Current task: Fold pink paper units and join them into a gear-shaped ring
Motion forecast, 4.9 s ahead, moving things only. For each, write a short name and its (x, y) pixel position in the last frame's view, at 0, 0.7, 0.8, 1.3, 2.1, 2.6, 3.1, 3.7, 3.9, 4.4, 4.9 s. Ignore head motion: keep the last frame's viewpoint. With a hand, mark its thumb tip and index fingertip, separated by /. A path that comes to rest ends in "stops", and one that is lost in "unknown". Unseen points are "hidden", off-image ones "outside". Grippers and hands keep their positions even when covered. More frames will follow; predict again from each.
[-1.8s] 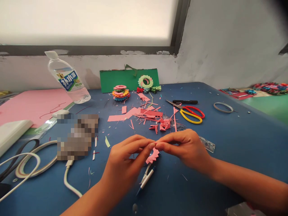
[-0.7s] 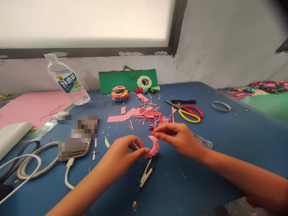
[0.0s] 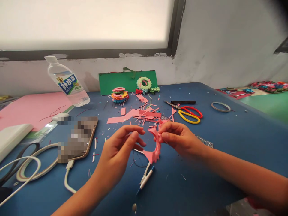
curved pink paper gear ring segment: (156, 148) (146, 156) (146, 156) (148, 158) (149, 157) (151, 160) (152, 164) (151, 164) (150, 164) (150, 163) (150, 166)
small folded pink paper unit: (160, 133) (157, 134) (157, 136) (154, 140) (154, 140) (155, 144) stops
left hand: (139, 134)/(146, 132) (148, 140)/(149, 137) (148, 141)/(150, 138) (149, 143)/(153, 139) (149, 145)/(152, 140) (151, 147)/(157, 145) (151, 146)/(159, 145) (151, 147)/(159, 145) (151, 148)/(159, 144) (150, 146)/(158, 144) (151, 148)/(161, 145)
right hand: (161, 137)/(161, 135) (159, 136)/(158, 131) (158, 138)/(157, 135) (156, 142)/(155, 139) (158, 141)/(156, 140) (156, 147)/(156, 145) (156, 148)/(158, 144) (157, 148)/(155, 136) (157, 149)/(155, 137) (155, 147)/(156, 139) (154, 151)/(154, 139)

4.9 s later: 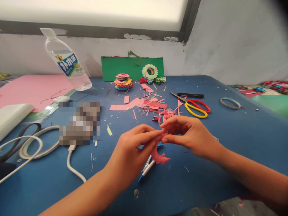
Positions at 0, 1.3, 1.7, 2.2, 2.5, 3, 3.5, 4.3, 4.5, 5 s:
curved pink paper gear ring segment: (156, 155) (156, 134) (160, 137) (159, 140) (158, 142) (162, 143) (158, 138) (153, 131) (152, 130) (157, 136)
left hand: (158, 138)/(168, 135) (153, 157)/(168, 154) (162, 167)/(173, 162) (157, 166)/(170, 161) unknown
right hand: (161, 141)/(161, 129) (178, 154)/(167, 152) (185, 159)/(170, 154) (196, 161)/(174, 154) (184, 157)/(172, 155) (178, 161)/(172, 161) (170, 159)/(166, 159) (170, 154)/(164, 155) (170, 151)/(163, 151) (171, 149)/(164, 148)

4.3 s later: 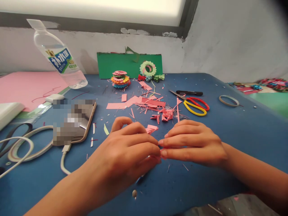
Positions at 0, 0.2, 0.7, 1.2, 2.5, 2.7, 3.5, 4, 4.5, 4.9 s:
curved pink paper gear ring segment: (152, 130) (151, 129) (156, 136) (156, 132) (161, 170) (155, 135) (167, 155) (166, 155) (167, 150) (168, 152)
left hand: (161, 153)/(160, 158) (161, 152)/(160, 157) (162, 150)/(161, 156) (167, 156)/(163, 161) (170, 162)/(170, 170) (161, 134)/(162, 142) (165, 141)/(167, 146) (166, 142)/(165, 149) (163, 140)/(167, 139) (160, 141)/(160, 144)
right hand: (169, 154)/(163, 155) (169, 151)/(162, 151) (171, 149)/(163, 148) (178, 154)/(167, 155) (173, 146)/(163, 153) (166, 136)/(160, 132) (166, 139)/(167, 146) (163, 139)/(165, 146) (163, 133)/(164, 140) (161, 136)/(162, 141)

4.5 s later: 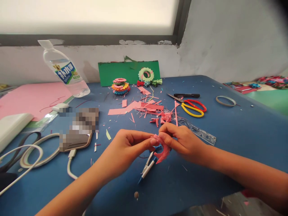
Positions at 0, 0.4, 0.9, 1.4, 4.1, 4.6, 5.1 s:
curved pink paper gear ring segment: (164, 151) (165, 153) (167, 150) (166, 150) (143, 150) (143, 155) (143, 155)
left hand: (160, 142)/(164, 141) (157, 143)/(158, 146) (159, 142)/(162, 142) (157, 140)/(160, 143) (151, 132)/(152, 136) (152, 137)/(154, 133) (155, 141)/(156, 143)
right hand: (160, 136)/(162, 142) (158, 138)/(160, 143) (159, 134)/(160, 141) (156, 139)/(153, 141) unknown

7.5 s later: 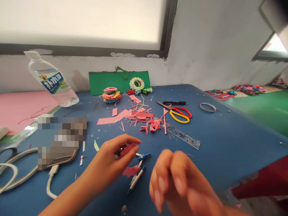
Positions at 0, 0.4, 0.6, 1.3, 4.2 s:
curved pink paper gear ring segment: (128, 160) (128, 167) (126, 166) hidden (145, 134)
left hand: (139, 147)/(141, 147) (140, 153)/(145, 154) (137, 152)/(142, 154) (129, 148)/(133, 152) (149, 157)/(151, 168)

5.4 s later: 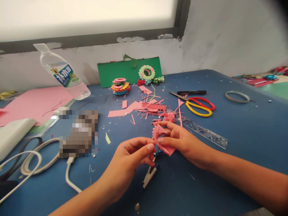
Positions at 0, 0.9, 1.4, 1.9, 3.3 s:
left hand: (156, 144)/(157, 147) (154, 144)/(152, 148) (147, 134)/(153, 143) (148, 138)/(152, 138) (150, 142)/(149, 134)

